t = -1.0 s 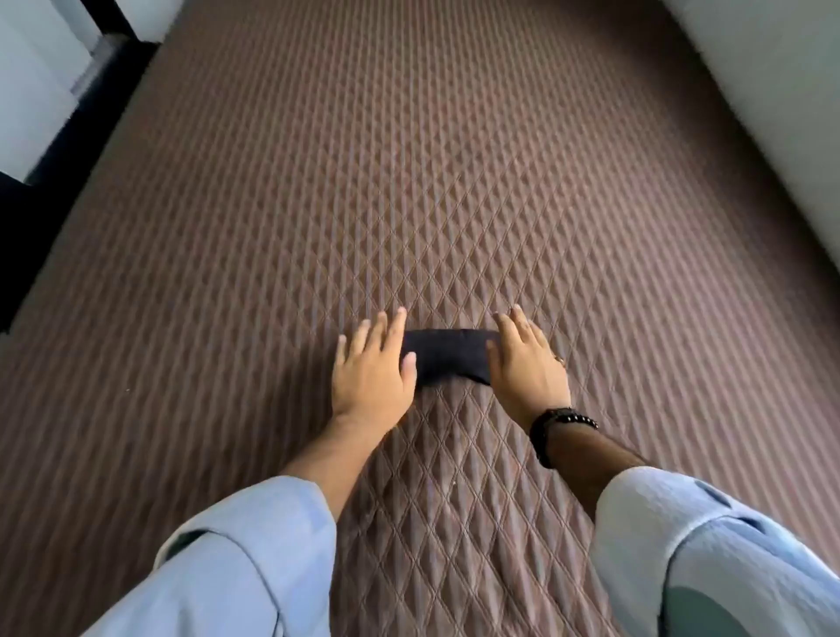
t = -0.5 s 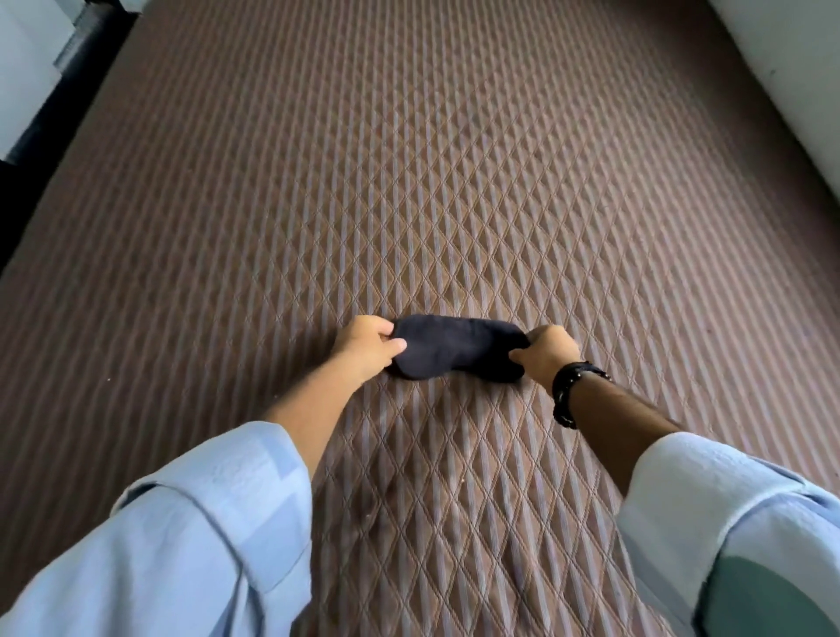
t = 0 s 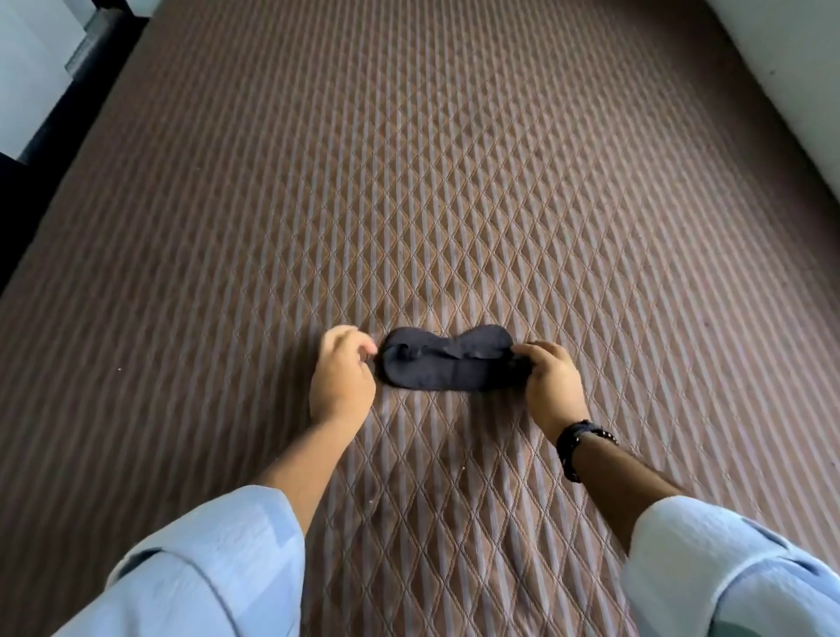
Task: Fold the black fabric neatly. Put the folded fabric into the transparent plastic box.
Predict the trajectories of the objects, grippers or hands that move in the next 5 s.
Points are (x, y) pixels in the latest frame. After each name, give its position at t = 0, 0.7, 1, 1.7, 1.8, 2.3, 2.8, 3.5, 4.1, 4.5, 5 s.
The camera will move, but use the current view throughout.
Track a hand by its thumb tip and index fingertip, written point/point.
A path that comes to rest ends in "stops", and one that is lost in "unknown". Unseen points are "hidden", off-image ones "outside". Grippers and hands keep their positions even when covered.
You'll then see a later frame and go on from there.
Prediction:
black fabric eye mask: (449, 361) (453, 351) (449, 357) (455, 360) (469, 360) (485, 358) (570, 364) hidden hidden hidden hidden
left hand: (361, 359)/(375, 355) (386, 322)/(389, 313) (378, 344)/(380, 340) (421, 354)/(419, 336) (443, 354)/(440, 336) (467, 350)/(463, 334) (551, 361)/(536, 358) unknown
right hand: (539, 372)/(516, 351) (512, 360)/(516, 362) (510, 358)/(513, 361) (499, 359)/(500, 362) (497, 359)/(501, 363) (516, 331)/(502, 358) (599, 378)/(587, 373) unknown

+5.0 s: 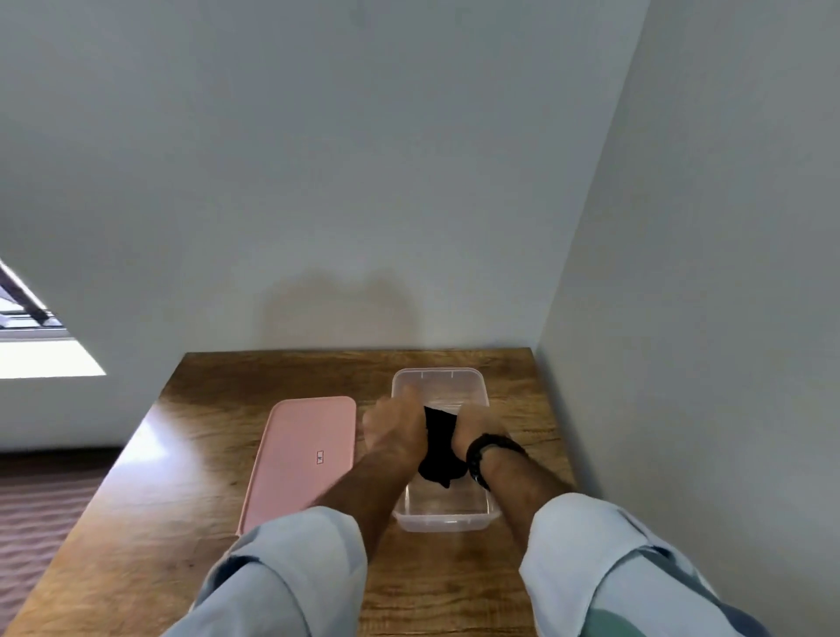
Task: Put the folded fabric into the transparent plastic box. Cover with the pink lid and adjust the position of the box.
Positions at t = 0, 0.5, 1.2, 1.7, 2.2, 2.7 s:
pink lid: (302, 460) (302, 460) (297, 452) (434, 429) (444, 438) (446, 436)
left hand: (415, 423)/(408, 401) (270, 464)/(262, 441) (234, 485)/(247, 483) (376, 461)/(387, 450) (390, 446)/(390, 443) (393, 451)/(394, 389)
right hand: (464, 418)/(460, 436) (375, 391)/(372, 396) (350, 460)/(346, 462) (499, 439)/(494, 445) (489, 420)/(488, 425) (482, 406)/(475, 391)

